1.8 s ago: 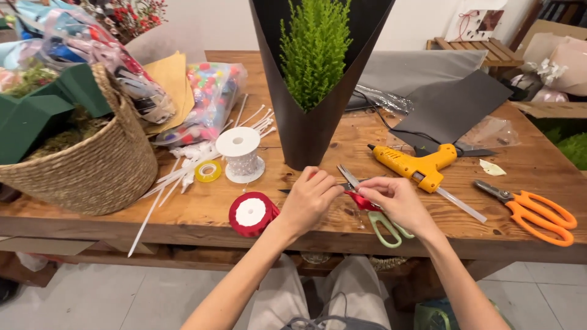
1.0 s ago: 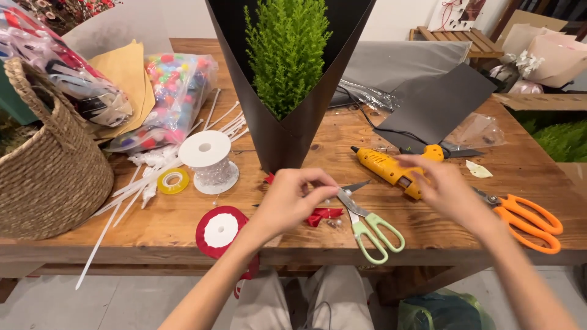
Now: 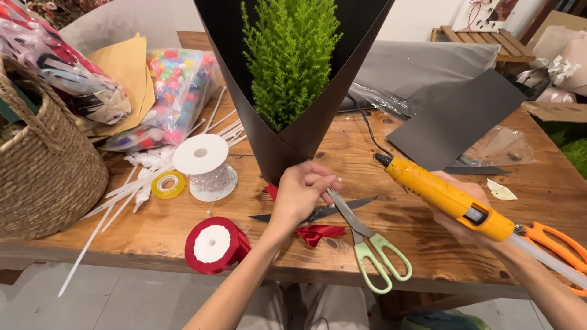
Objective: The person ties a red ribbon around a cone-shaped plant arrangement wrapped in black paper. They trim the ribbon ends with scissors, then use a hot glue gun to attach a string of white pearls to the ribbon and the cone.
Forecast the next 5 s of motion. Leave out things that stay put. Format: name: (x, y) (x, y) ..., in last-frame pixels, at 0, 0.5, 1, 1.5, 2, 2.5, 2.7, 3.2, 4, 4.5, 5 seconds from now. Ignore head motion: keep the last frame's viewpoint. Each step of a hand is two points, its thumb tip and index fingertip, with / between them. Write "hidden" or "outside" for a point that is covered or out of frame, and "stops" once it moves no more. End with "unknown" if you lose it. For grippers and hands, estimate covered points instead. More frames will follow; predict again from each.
yellow hot glue gun: (447, 199) (434, 215) (442, 209) (440, 209) (437, 209) (439, 210) (439, 211) (435, 210) (391, 208) (314, 276) (314, 276)
red ribbon bow: (310, 233) (310, 233) (310, 233) (310, 233) (310, 233) (310, 233) (310, 233) (310, 233) (310, 233) (310, 233) (284, 258)
short string of white pearls: (338, 183) (353, 178) (360, 176) (363, 176) (364, 175) (364, 175) (363, 175) (360, 175) (328, 195) (264, 186) (229, 170)
left hand: (334, 177)/(332, 180) (337, 171)/(343, 175) (357, 167)/(360, 171) (359, 168)/(362, 170) (359, 169)/(362, 172) (355, 166)/(356, 171) (352, 166)/(355, 169) (354, 165)/(355, 170) (318, 173)/(317, 175) (244, 167)/(246, 166) (210, 153)/(212, 144)
right hand: (436, 208)/(422, 190) (421, 222)/(414, 206) (426, 220)/(421, 207) (425, 219)/(422, 210) (426, 220)/(422, 209) (427, 222)/(421, 208) (428, 221)/(421, 206) (426, 219)/(420, 210) (412, 212)/(402, 195) (303, 255)/(304, 231) (304, 249)/(298, 256)

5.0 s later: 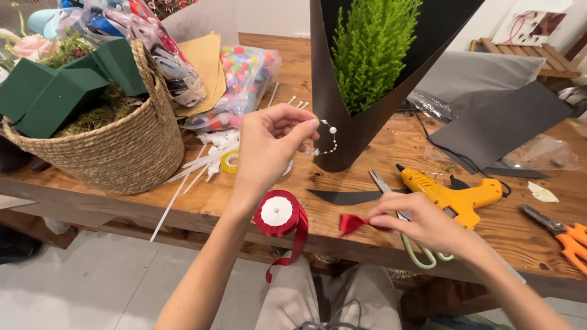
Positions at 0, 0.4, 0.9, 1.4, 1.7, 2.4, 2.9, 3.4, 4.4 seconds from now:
red ribbon bow: (360, 223) (403, 212) (404, 223) (409, 223) (413, 225) (405, 203) (433, 204) (408, 188) (402, 149)
short string of white pearls: (331, 140) (397, 186) (417, 219) (416, 220) (390, 259) (420, 241) (445, 226) (394, 225) hidden
left hand: (318, 125)/(320, 118) (383, 175)/(384, 177) (407, 216)/(408, 218) (390, 211)/(407, 222) (392, 214)/(410, 227) (429, 235)/(413, 198) (429, 213)/(424, 209) (406, 196)/(404, 192) (404, 153)/(393, 158)
right hand: (373, 220)/(365, 226) (422, 218)/(424, 219) (435, 230)/(440, 226) (435, 235)/(437, 229) (436, 236)/(442, 236) (439, 221)/(454, 222) (451, 223)/(464, 221) (421, 201)/(426, 192) (417, 152)/(422, 153)

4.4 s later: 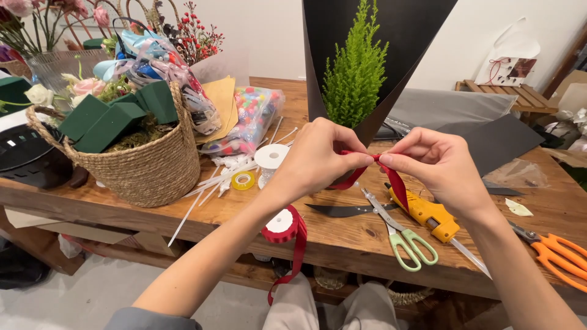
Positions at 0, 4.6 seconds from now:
red ribbon bow: (376, 159) outside
left hand: (373, 158)/(366, 163) outside
right hand: (384, 159)/(388, 160) (342, 231)/(341, 232)

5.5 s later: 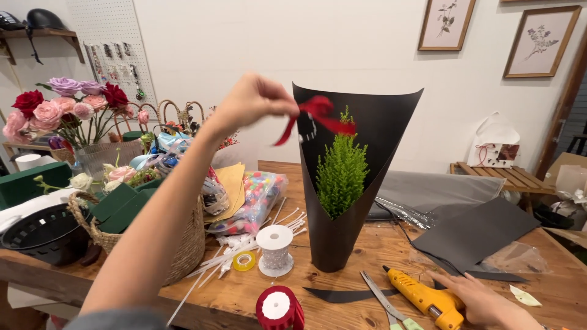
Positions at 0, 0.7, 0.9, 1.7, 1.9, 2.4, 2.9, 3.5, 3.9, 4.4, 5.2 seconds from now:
yellow hot glue gun: (425, 297) (494, 238) (463, 276) (383, 264) (375, 261) (361, 254) (309, 238) (305, 225) (411, 268) (348, 261) (348, 261)
red ribbon bow: (307, 109) (337, 246) (341, 261) (341, 271) (341, 271) (342, 270) (342, 272) (338, 267) (306, 191) (291, 92) (288, 89)
short string of white pearls: (310, 130) (334, 259) (331, 265) (335, 268) (335, 262) (335, 262) (335, 263) (323, 281) (307, 223) (299, 127) (296, 120)
left hand: (297, 111)/(298, 110) (318, 237)/(324, 240) (333, 255)/(323, 262) (332, 275)/(331, 271) (331, 274)/(330, 270) (331, 273)/(328, 271) (336, 271)/(325, 271) (325, 255)/(324, 262) (298, 192)/(297, 193) (283, 96)/(285, 91) (282, 90)/(280, 95)
right hand: (463, 304)/(426, 273) (481, 269)/(472, 255) (460, 263)/(443, 259) (422, 291)/(426, 295) (422, 290)/(427, 294) (427, 289)/(429, 293) (421, 294)/(420, 293) (438, 279)/(427, 273) (445, 291)/(438, 279) unknown

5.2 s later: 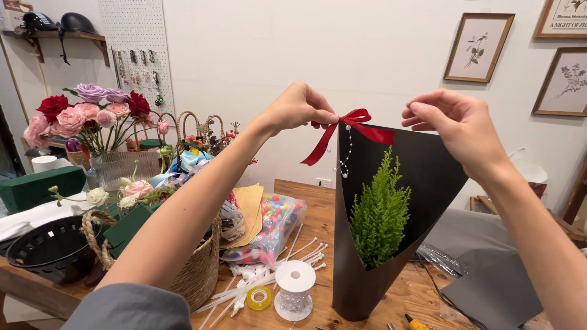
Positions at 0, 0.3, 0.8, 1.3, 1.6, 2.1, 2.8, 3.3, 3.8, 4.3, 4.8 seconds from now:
right hand: (416, 107)/(407, 109) (415, 112)/(409, 116) (418, 117)/(413, 122) (417, 118)/(411, 123) (401, 124)/(403, 106) (342, 159)/(344, 152) (397, 148)/(391, 154) (344, 216)/(338, 223) (353, 180)/(350, 177) (339, 164)/(333, 169) (329, 178)/(326, 176)

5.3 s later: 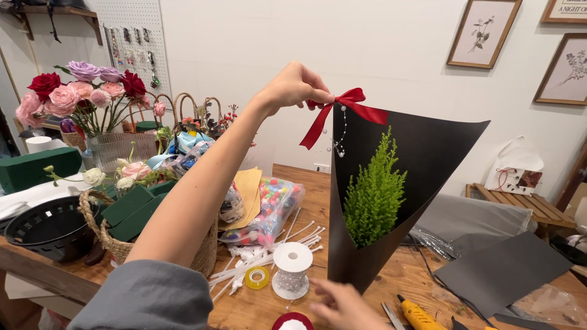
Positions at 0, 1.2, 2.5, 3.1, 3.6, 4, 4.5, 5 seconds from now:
right hand: (308, 302)/(307, 277) (386, 106)/(389, 98) (349, 99)/(353, 94) (346, 103)/(351, 99) (348, 101)/(352, 98) (350, 100)/(354, 95) (348, 97)/(352, 93) (348, 96)/(352, 89)

